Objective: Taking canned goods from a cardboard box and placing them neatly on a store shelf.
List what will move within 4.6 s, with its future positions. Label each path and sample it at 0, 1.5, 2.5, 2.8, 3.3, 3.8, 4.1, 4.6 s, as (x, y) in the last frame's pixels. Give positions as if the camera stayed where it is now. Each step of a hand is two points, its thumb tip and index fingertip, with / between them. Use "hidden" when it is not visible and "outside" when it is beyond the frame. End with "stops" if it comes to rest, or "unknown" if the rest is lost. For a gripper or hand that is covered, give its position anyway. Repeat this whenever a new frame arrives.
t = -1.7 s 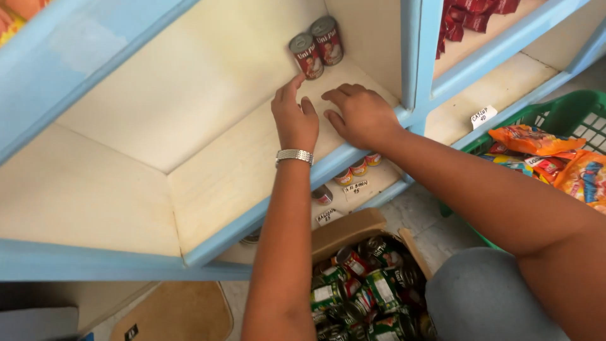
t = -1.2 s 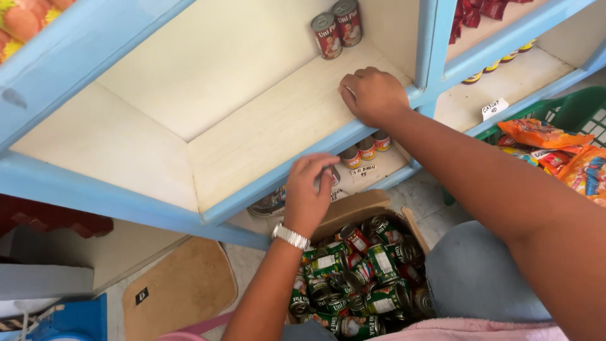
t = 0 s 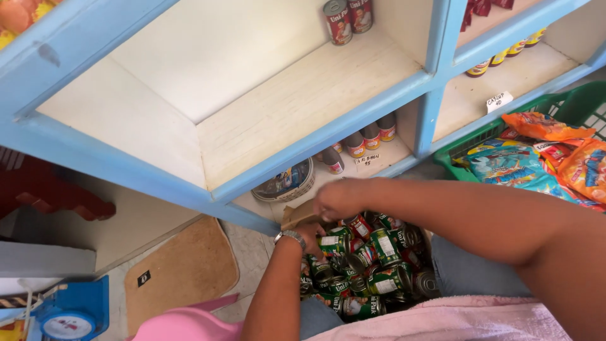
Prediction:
green Uni Pak sardine can: (333, 243) (287, 168) (310, 112) (294, 107) (238, 106) (210, 109) (197, 111) (189, 114)
left hand: (322, 263)/(322, 236) (299, 182)/(282, 167) (314, 129)/(306, 111) (306, 121)/(294, 108) (255, 116)/(238, 105) (224, 115)/(214, 109) (210, 117)/(204, 110) (208, 119)/(204, 115)
right hand: (329, 220)/(320, 215) (307, 184)/(294, 146) (325, 130)/(327, 86) (314, 123)/(309, 82) (261, 119)/(253, 79) (240, 118)/(232, 94) (224, 119)/(217, 100) (218, 137)/(205, 121)

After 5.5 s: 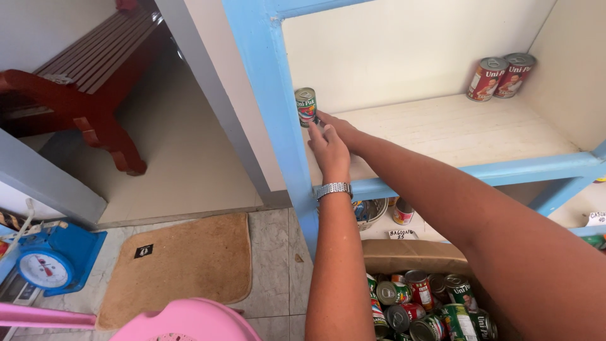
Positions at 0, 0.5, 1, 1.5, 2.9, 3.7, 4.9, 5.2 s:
green Uni Pak sardine can: (458, 323) (458, 323) (458, 323) (458, 323) outside (492, 243) (452, 143) (396, 135)
left hand: (327, 125)/(312, 121) (340, 126)/(323, 117) (383, 142)/(378, 124) (518, 220)/(521, 209) (471, 336)/(444, 331) (485, 233)/(466, 225) (455, 140)/(433, 128) (394, 135)/(379, 121)
right hand: (310, 142)/(313, 114) (350, 148)/(339, 117) outside outside outside (514, 261)/(493, 234) (458, 168)/(463, 135) (397, 158)/(402, 132)

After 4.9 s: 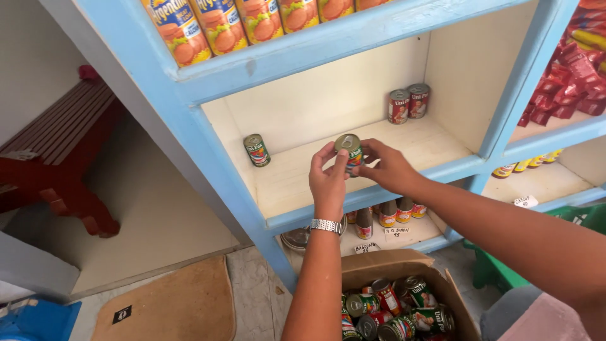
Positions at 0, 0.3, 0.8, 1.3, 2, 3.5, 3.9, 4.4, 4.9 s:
green Uni Pak sardine can: (348, 153) (315, 153) (272, 149) (268, 152) (258, 153) (270, 165) stops
left hand: (344, 152)/(334, 145) (310, 154)/(301, 145) (277, 151)/(257, 146) (269, 158)/(254, 152) (271, 163)/(256, 157) (301, 159)/(300, 156) (390, 253)/(387, 253) (396, 326)/(383, 318) (396, 330)/(386, 318)
right hand: (354, 171)/(356, 147) (319, 170)/(321, 150) (282, 161)/(282, 148) (281, 161)/(285, 144) (279, 173)/(271, 154) (336, 236)/(312, 224) (386, 272)/(379, 270) (424, 313)/(398, 316) (422, 307)/(397, 307)

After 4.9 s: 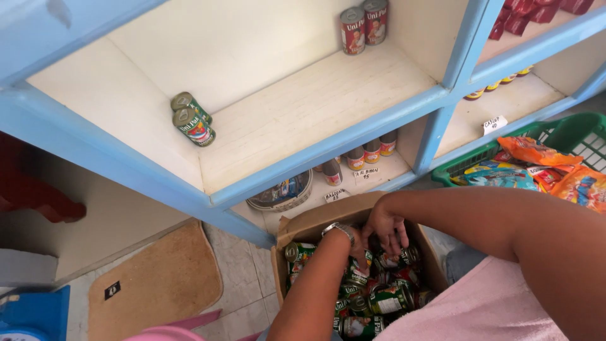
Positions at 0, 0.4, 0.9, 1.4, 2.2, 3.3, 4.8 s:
green Uni Pak sardine can: (358, 272) (359, 257) (357, 243) (349, 216) (261, 150) (236, 152) (200, 162)
left hand: (366, 274)/(358, 263) (364, 263)/(358, 251) (363, 246)/(359, 237) (349, 229)/(337, 195) (276, 157)/(243, 134) (274, 163)/(242, 144) (241, 152)/(220, 140)
right hand: (390, 249)/(368, 250) (381, 248)/(363, 241) (368, 230)/(354, 224) (368, 215)/(340, 212) (278, 158)/(270, 141) (274, 160)/(258, 145) (234, 179)/(222, 152)

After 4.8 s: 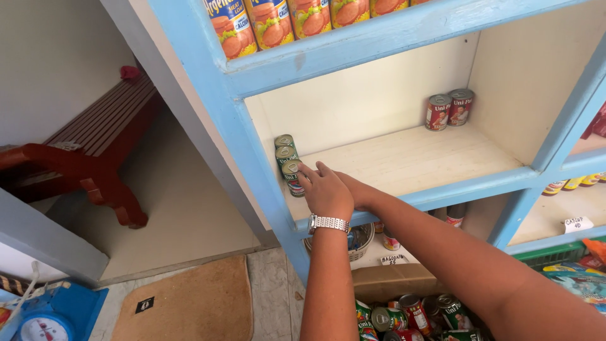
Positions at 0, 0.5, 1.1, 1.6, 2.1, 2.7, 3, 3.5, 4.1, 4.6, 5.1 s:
green Uni Pak sardine can: (464, 339) (464, 339) (464, 339) (464, 339) (464, 339) (464, 339) (458, 338) (448, 335) (445, 309) (434, 258) (421, 206)
left hand: (331, 177)/(315, 163) (329, 181)/(309, 163) (325, 183)/(303, 164) (328, 183)/(310, 162) (371, 184)/(368, 157) (425, 316)/(419, 308) (423, 339)/(417, 340) (428, 332)/(426, 339) (431, 328)/(426, 324) (419, 287)/(415, 281) (405, 231)/(406, 217)
right hand: (319, 199)/(310, 174) (320, 201)/(315, 183) (321, 203)/(317, 188) (318, 203)/(312, 189) (347, 242)/(337, 223) outside/(459, 331) outside/(460, 334) outside/(462, 332) (446, 310)/(430, 285) (425, 259)/(420, 236) (423, 212)/(425, 187)

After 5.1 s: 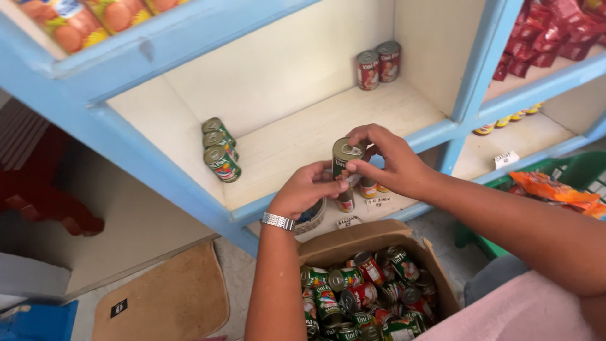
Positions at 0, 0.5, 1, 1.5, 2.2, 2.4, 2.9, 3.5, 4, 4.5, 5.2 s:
green Uni Pak sardine can: (347, 160) (305, 146) (278, 152) (277, 153) (250, 161) (250, 163) (246, 165) (258, 164) stops
left hand: (344, 186)/(347, 172) (320, 161)/(295, 150) (302, 167)/(281, 171) (280, 161)/(278, 150) (244, 175)/(239, 165) (246, 177)/(239, 166) (254, 176)/(238, 174) (277, 164)/(252, 146) (343, 155)/(339, 131) (371, 168)/(367, 154) (389, 274)/(391, 263)
right hand: (353, 165)/(352, 141) (315, 155)/(312, 130) (299, 162)/(285, 137) (304, 168)/(289, 151) (277, 193)/(253, 182) (268, 203)/(260, 192) (267, 220)/(256, 192) (277, 215)/(268, 191) (278, 220)/(260, 189) (330, 179)/(303, 173) (412, 258)/(407, 255)

